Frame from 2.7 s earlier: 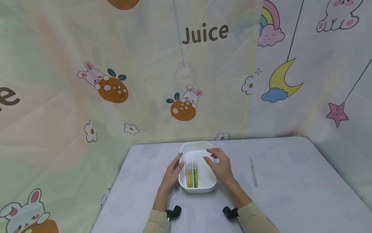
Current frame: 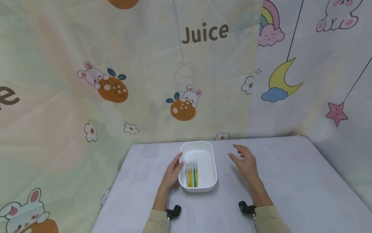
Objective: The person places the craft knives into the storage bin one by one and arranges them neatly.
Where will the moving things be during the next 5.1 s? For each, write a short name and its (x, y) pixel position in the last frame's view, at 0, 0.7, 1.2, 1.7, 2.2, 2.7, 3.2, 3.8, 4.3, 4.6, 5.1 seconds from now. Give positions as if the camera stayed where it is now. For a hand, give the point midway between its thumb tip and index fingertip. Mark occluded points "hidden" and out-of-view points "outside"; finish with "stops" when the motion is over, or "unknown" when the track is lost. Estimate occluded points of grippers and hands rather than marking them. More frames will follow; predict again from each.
right hand: (233, 150) (239, 150) (243, 150) (248, 152) (249, 158) (251, 160) (251, 165) (252, 165) (252, 162) stops

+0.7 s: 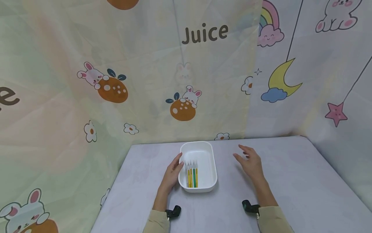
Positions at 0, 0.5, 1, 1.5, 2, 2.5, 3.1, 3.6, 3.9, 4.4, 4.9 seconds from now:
silver craft knife: (253, 172) (253, 172) (253, 172) (253, 172) (253, 172) (253, 172) (254, 172) (252, 170) (251, 170) (250, 168) (245, 166)
right hand: (239, 151) (243, 150) (248, 152) (249, 158) (250, 161) (251, 166) (252, 165) (251, 162) (251, 161) (250, 161) (246, 156)

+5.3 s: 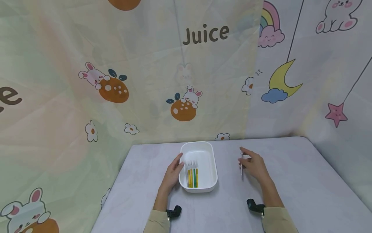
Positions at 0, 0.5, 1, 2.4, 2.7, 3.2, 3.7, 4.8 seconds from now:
silver craft knife: (242, 163) (236, 160) (231, 160) (213, 162) (210, 161) (204, 162) (199, 162) (198, 165)
right hand: (242, 155) (236, 153) (231, 153) (214, 155) (211, 155) (204, 156) (199, 155) (196, 162)

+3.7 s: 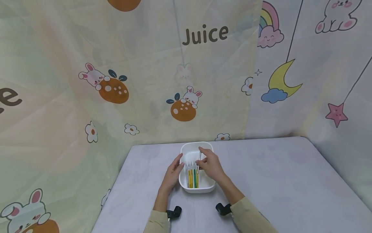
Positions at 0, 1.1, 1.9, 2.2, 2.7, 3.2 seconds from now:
silver craft knife: (199, 162) (198, 166) (199, 170) (199, 172) stops
right hand: (199, 155) (196, 162) (196, 168) (196, 170) stops

